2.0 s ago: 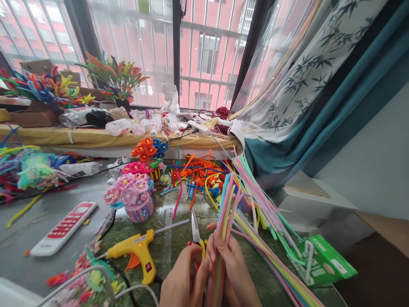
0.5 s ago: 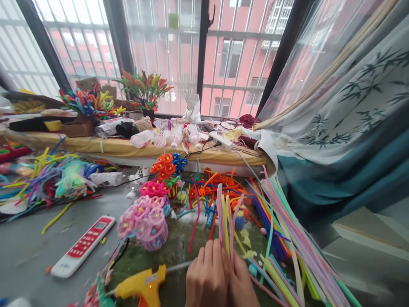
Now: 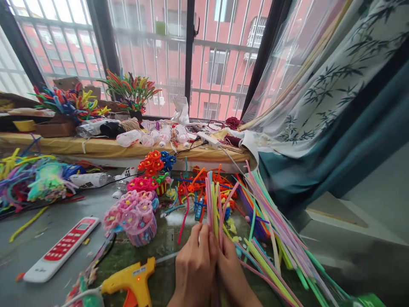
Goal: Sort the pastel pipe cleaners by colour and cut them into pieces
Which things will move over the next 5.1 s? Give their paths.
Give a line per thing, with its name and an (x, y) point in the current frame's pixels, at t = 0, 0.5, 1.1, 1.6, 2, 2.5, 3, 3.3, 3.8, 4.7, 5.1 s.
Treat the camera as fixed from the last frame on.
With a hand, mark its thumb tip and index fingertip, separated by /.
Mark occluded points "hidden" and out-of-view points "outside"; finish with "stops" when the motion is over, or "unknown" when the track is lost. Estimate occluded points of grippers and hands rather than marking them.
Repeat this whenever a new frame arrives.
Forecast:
bundle of mixed pastel pipe cleaners: (215, 230) (221, 255) (228, 259) (231, 260) (228, 275) outside stops
bunch of pink pipe cleaners: hidden (212, 245) (212, 246) (214, 262) (221, 276) (226, 271) (222, 259) (218, 253) (216, 250) (216, 277) (217, 280)
left hand: (207, 240)/(208, 228) (210, 229)/(208, 236) (215, 232)/(210, 234) (207, 228)/(202, 238) (210, 232)/(209, 238) (213, 230)/(210, 237) (204, 222)/(201, 245) (204, 223)/(200, 237) (206, 224)/(202, 236) (211, 225)/(209, 241) (205, 221)/(209, 238)
right hand: (210, 234)/(202, 231) (209, 245)/(208, 249) (214, 244)/(212, 248) (215, 241)/(215, 244) (208, 253)/(216, 261) (219, 237)/(206, 246) (214, 255)/(207, 267) (214, 251)/(204, 259) (213, 250)/(207, 256) (208, 263)/(204, 272) (209, 268)/(207, 280)

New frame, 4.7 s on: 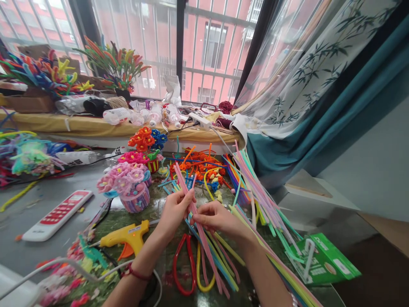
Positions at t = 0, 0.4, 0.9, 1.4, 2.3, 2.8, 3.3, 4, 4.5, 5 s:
bunch of pink pipe cleaners: (199, 228) (200, 229) (201, 233) (201, 233) (205, 238) (205, 238) (205, 238) (209, 241) (208, 241) (205, 248)
left hand: (196, 188)/(195, 203) (191, 185)/(195, 201) (189, 185)/(193, 200) (195, 189)/(194, 202) (184, 183)/(187, 199) (184, 184)/(190, 198) (184, 184)/(189, 198) (188, 186)/(186, 199) (179, 183)/(178, 196) (188, 187)/(187, 200)
right hand: (193, 217)/(190, 227) (194, 221)/(192, 232) (194, 228)/(195, 239) (191, 221)/(196, 231) (193, 232)/(200, 243) (195, 235)/(199, 247) (194, 236)/(199, 247) (195, 232)/(205, 243) (225, 274)/(227, 294) (260, 270)/(247, 256)

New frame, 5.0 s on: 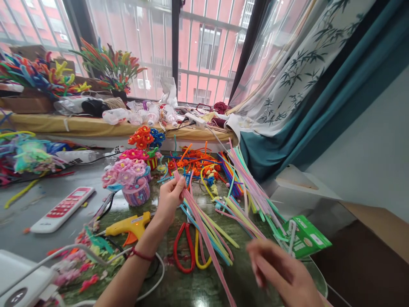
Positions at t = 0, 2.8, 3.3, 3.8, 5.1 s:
bunch of pink pipe cleaners: (202, 230) (201, 231) (201, 224) (198, 217) (197, 218)
clear plastic ruler: hidden hidden (195, 206) (190, 194) (188, 199)
right hand: (248, 243)/(238, 235) (193, 204)/(189, 212) (194, 199)/(190, 208) (193, 199)/(186, 209) (192, 202)/(185, 212)

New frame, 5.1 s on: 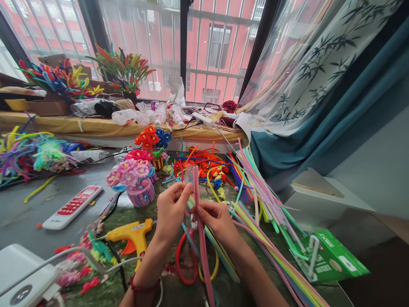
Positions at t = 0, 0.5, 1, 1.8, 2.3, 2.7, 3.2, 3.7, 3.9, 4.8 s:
clear plastic ruler: (191, 205) (190, 204) (190, 205) (190, 206) (192, 205) (192, 206) (192, 206) (193, 207) (191, 207) (183, 211)
left hand: (195, 186)/(193, 196) (192, 185)/(191, 195) (192, 185)/(191, 195) (198, 189)/(202, 197) (200, 190)/(203, 200) (200, 191)/(203, 201) (198, 189)/(203, 200) (198, 188)/(204, 198) (195, 187)/(202, 197) (181, 182)/(188, 191)
right hand: (195, 207)/(188, 218) (196, 207)/(186, 213) (193, 217)/(184, 209) (193, 215)/(189, 222) (195, 214)/(197, 227) (194, 215)/(197, 227) (193, 215)/(194, 225) (194, 215)/(193, 225) (194, 217)/(190, 227) (192, 225)/(192, 239)

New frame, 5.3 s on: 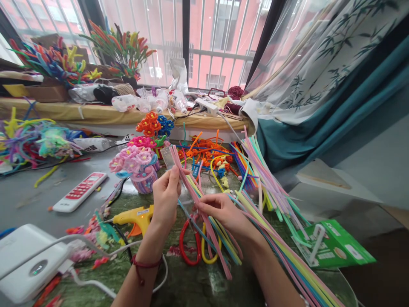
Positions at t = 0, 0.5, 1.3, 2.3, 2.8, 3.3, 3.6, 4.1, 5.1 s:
red and yellow handled scissors: (195, 217) (195, 217) (200, 217) (198, 225) (180, 239) (199, 228) (195, 223) (198, 223) (198, 217)
bunch of pink pipe cleaners: (200, 209) (217, 181) (225, 179) (209, 184) (214, 181) (221, 179) (225, 178) (218, 180) (210, 192)
clear plastic ruler: (181, 189) (187, 200) (225, 265) stops
left hand: (178, 167)/(188, 177) (196, 202)/(190, 223) (201, 241)/(196, 240) (187, 256)/(184, 271) (205, 265)/(191, 251) (208, 238)/(192, 239) (205, 236)/(191, 227) (207, 235)/(195, 235) (204, 232)/(195, 240)
right hand: (195, 205)/(194, 213) (217, 185)/(214, 188) (225, 182)/(220, 185) (211, 189)/(205, 192) (216, 186)/(209, 189) (223, 181)/(215, 191) (227, 182)/(220, 192) (221, 185)/(214, 196) (210, 194)/(207, 209)

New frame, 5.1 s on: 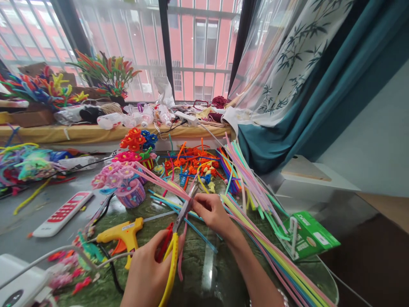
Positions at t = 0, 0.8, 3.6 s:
red and yellow handled scissors: (178, 225) (192, 219) hidden
bunch of pink pipe cleaners: (190, 200) (204, 195) (197, 242)
left hand: (185, 239)/(179, 249) (199, 224)/(185, 246) unknown
right hand: (188, 201)/(189, 216) (204, 198)/(204, 208) (191, 219)/(189, 232)

